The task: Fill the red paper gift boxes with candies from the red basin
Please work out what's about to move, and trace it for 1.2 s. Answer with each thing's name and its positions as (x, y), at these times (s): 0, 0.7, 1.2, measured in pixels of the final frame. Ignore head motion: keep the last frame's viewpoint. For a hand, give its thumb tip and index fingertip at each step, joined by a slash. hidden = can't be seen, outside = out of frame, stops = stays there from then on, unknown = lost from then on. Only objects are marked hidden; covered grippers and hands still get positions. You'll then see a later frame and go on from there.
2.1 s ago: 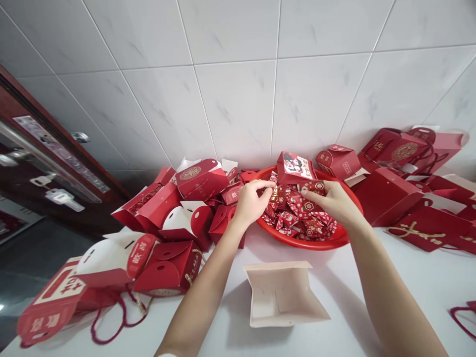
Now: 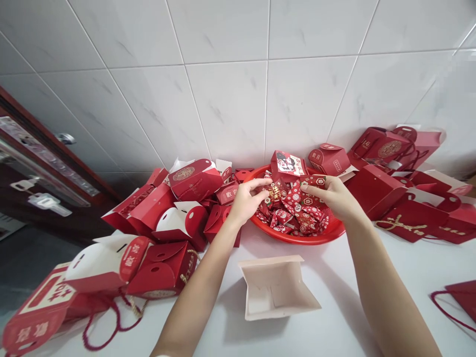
red candy packet with gold lettering: (274, 192) (269, 234) hidden
bunch of red patterned candy packets: (312, 188) (322, 202) (329, 218)
left hand: (270, 193)/(274, 182) (262, 216)/(272, 211) (277, 286)/(273, 307)
right hand: (297, 186)/(299, 187) (309, 202)/(310, 204) (313, 225)/(311, 217)

